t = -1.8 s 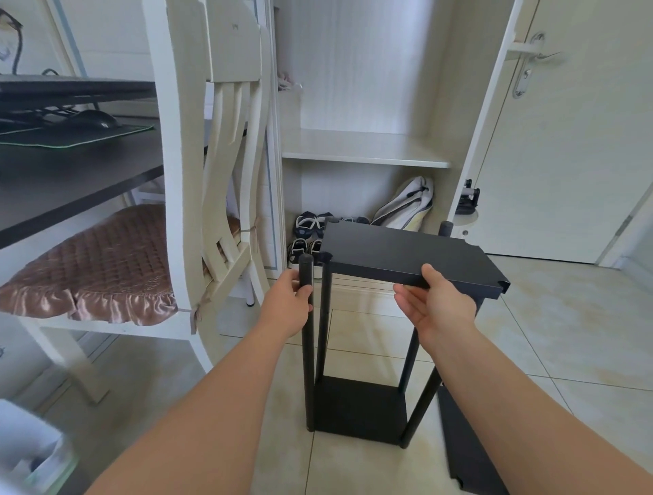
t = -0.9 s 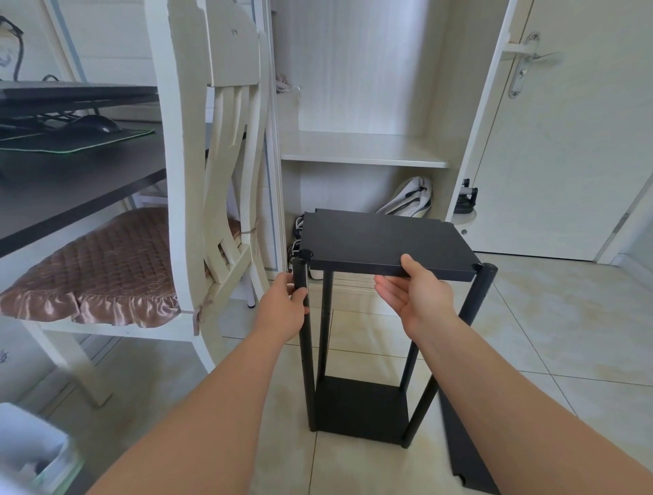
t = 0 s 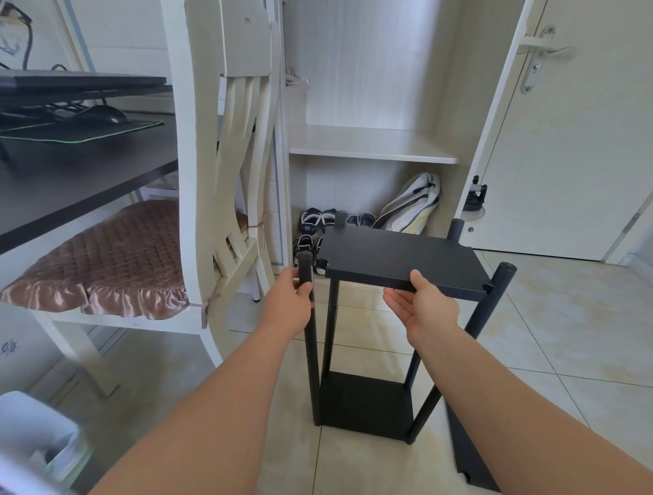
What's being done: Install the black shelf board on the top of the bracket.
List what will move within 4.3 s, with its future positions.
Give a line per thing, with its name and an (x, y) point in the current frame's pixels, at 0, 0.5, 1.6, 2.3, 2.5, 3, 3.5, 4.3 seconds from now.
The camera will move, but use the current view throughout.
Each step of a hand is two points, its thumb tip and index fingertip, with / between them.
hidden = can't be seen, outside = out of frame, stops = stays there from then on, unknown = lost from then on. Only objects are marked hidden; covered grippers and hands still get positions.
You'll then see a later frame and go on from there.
black four-pole bracket: (367, 367) (370, 370) (375, 356) (382, 356) (382, 356) (382, 356) (383, 357) (375, 363)
left hand: (307, 281)/(304, 270) (312, 281)/(309, 270) (331, 277)/(331, 264) (380, 266)/(379, 271) (374, 260)/(374, 264) (375, 261)/(372, 262) (377, 264)/(372, 263) (374, 274)/(372, 274)
right hand: (407, 274)/(408, 282) (416, 277)/(415, 285) (407, 267)/(406, 274) (401, 269)/(401, 277) (400, 269)/(399, 276) (459, 289)/(455, 301) (483, 291)/(480, 294) (434, 280)/(426, 294)

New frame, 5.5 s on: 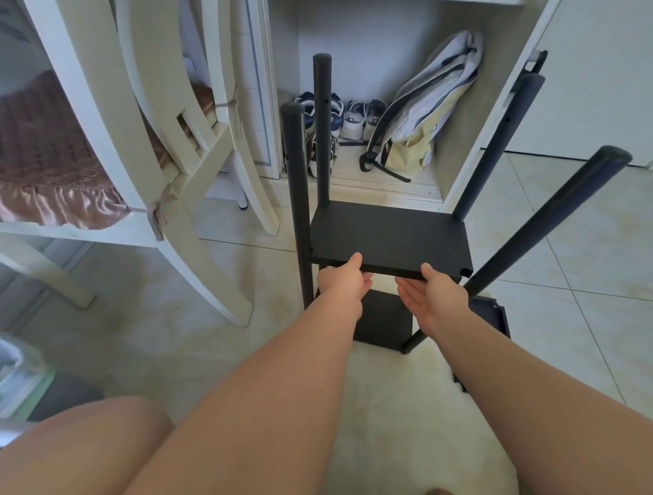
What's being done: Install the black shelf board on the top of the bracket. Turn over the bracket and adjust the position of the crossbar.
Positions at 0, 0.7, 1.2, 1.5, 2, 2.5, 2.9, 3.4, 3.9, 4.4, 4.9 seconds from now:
black shelf board: (390, 240) (391, 239) (393, 231) (390, 222) (414, 241) (388, 252) (369, 215) (364, 264) (365, 248) (373, 248) (368, 251)
black four-pole bracket: (377, 291) (377, 272) (383, 260) (394, 226) (423, 213) (398, 222) (349, 232) (353, 242) (348, 248) (350, 250) (349, 254)
left hand: (362, 257)/(351, 265) (327, 230)/(312, 229) (323, 216)/(320, 216) (342, 185)/(336, 174) (399, 206)/(391, 183) (390, 218)/(389, 196) (366, 238)/(367, 220) (383, 251)/(366, 234) (374, 240)/(360, 247) (374, 240)/(370, 246) (373, 245)/(367, 252)
right hand: (418, 267)/(416, 270) (419, 266)/(417, 271) (426, 262)/(417, 272) (455, 226)/(454, 232) (487, 210)/(493, 174) (473, 226)/(473, 218) (440, 247)/(435, 238) (441, 261)/(439, 253) (440, 268)/(437, 259) (443, 269)/(440, 260) (445, 273)/(441, 267)

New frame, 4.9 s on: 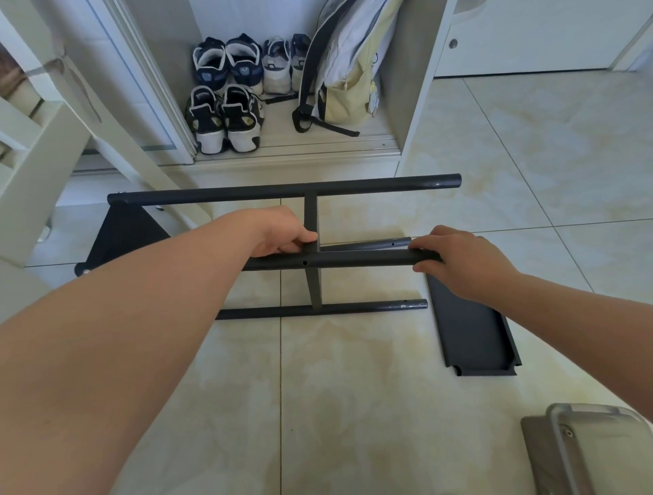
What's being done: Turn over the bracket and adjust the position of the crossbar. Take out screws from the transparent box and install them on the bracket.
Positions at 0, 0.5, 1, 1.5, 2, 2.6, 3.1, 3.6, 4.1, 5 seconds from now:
black shelf board: (312, 248) (312, 254) (322, 256) (388, 276) (476, 270) (422, 259) (346, 259) (352, 288) (350, 255) (350, 255)
black four-pole bracket: (286, 261) (287, 268) (297, 268) (357, 283) (436, 269) (391, 265) (317, 269) (310, 268) (318, 264) (318, 264)
transparent plastic box: (590, 452) (590, 452) (590, 452) (590, 452) (590, 452) (590, 452) (590, 452) (590, 452) (590, 452) (591, 413)
left hand: (317, 239)/(312, 248) (317, 244)/(305, 257) (326, 250)/(321, 270) (405, 268)/(397, 286) (513, 255)/(502, 265) (447, 246)/(434, 259) (357, 244)/(343, 260) (371, 231)/(355, 209) (579, 390)/(554, 365) (517, 385)/(524, 377)
right hand: (416, 260)/(410, 251) (420, 267)/(420, 267) (433, 270)/(434, 270) (518, 297)/(514, 296) (631, 288)/(619, 286) (555, 278)/(554, 281) (460, 265)/(466, 267) (496, 291)/(496, 247) (616, 377)/(599, 351) (583, 392)/(567, 374)

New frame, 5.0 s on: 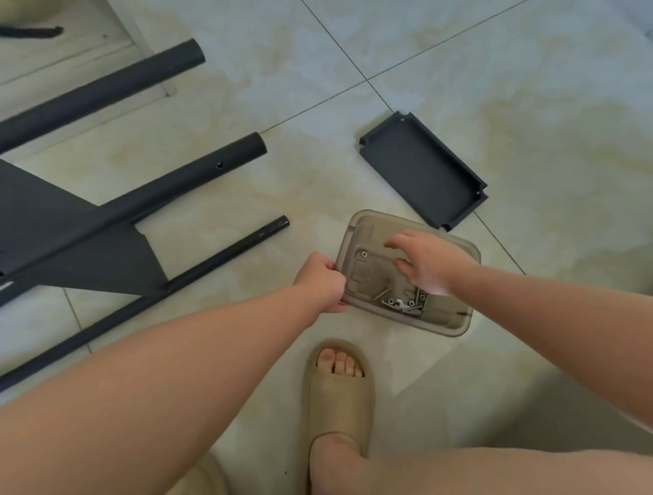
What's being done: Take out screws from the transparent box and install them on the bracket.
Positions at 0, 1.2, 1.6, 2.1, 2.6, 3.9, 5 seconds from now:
black shelf board: (66, 233) (66, 233) (66, 233) (66, 233) (68, 236) (111, 231) (103, 230)
black four-pole bracket: (102, 219) (102, 219) (102, 219) (102, 219) (70, 262) (133, 260) (142, 248)
transparent plastic box: (406, 274) (392, 273) stops
silver screw: hidden (368, 270) (223, 222) outside outside (70, 271) (73, 274)
left hand: (337, 281)/(339, 271) (319, 276)/(305, 254) (174, 284)/(174, 284) outside (3, 227)/(21, 262) (67, 229)/(88, 266) (11, 215)/(41, 240)
right hand: (397, 256)/(385, 243) (379, 267)/(378, 271) (237, 220)/(232, 219) outside (6, 274)/outside (80, 272)/(78, 281) (68, 270)/(99, 222)

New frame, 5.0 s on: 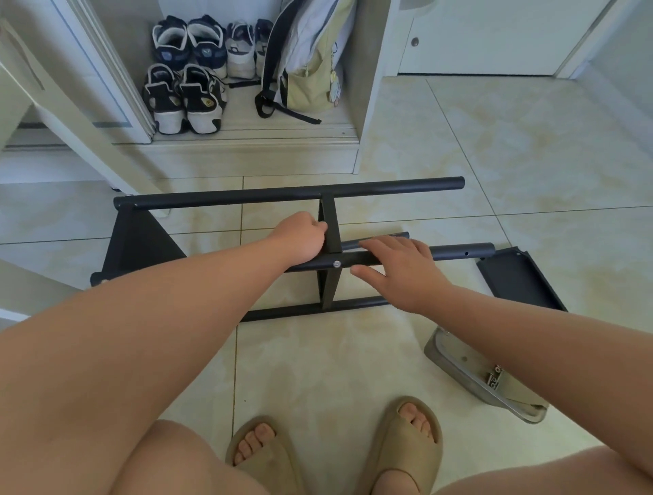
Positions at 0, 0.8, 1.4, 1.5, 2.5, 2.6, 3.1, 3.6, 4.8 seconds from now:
black shelf board: (330, 245) (330, 238) (330, 238) (330, 238) (330, 238) (330, 238) (330, 238) (329, 250) (355, 273)
black four-pole bracket: (304, 262) (295, 248) (295, 248) (295, 248) (295, 248) (295, 248) (295, 248) (305, 272) (321, 302)
transparent plastic box: (485, 376) (485, 376) (498, 370) (500, 371) (496, 385) stops
silver screw: (337, 263) (337, 263) (337, 263) (337, 263) (337, 263) (337, 263) (337, 263) (337, 264) (362, 301)
small silver nut: (450, 330) (450, 330) hidden hidden (465, 264) (435, 239) (317, 212) hidden hidden
left hand: (322, 222)/(317, 238) (461, 333)/(447, 307) (454, 333)/(465, 327) (453, 333)/(465, 327) (418, 270)/(425, 289) (394, 234)/(407, 259) (314, 215)/(326, 224) (336, 229)/(320, 252) (345, 285)/(335, 280)
right hand: (353, 263)/(359, 243) (500, 351)/(489, 332) (465, 348)/(456, 334) (464, 350)/(457, 338) (466, 272)/(461, 264) (441, 251)/(434, 241) (345, 222)/(341, 211) (335, 259)/(368, 267) (359, 301)/(356, 236)

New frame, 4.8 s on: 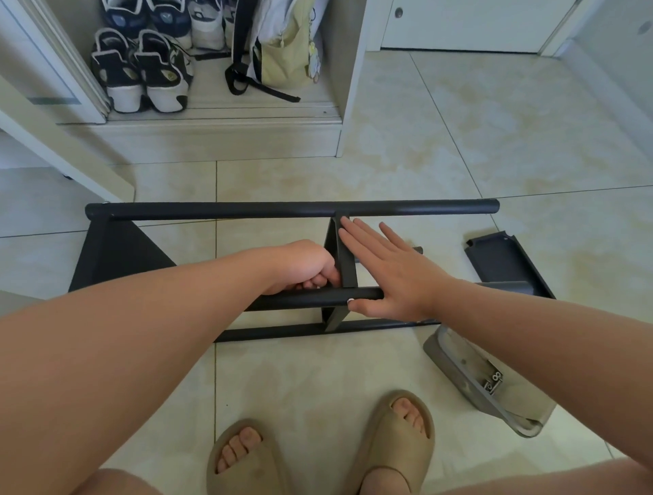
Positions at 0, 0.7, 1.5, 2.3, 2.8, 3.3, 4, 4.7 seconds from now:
left hand: (332, 282)/(321, 279) (329, 286)/(343, 282) (334, 287)/(342, 291) stops

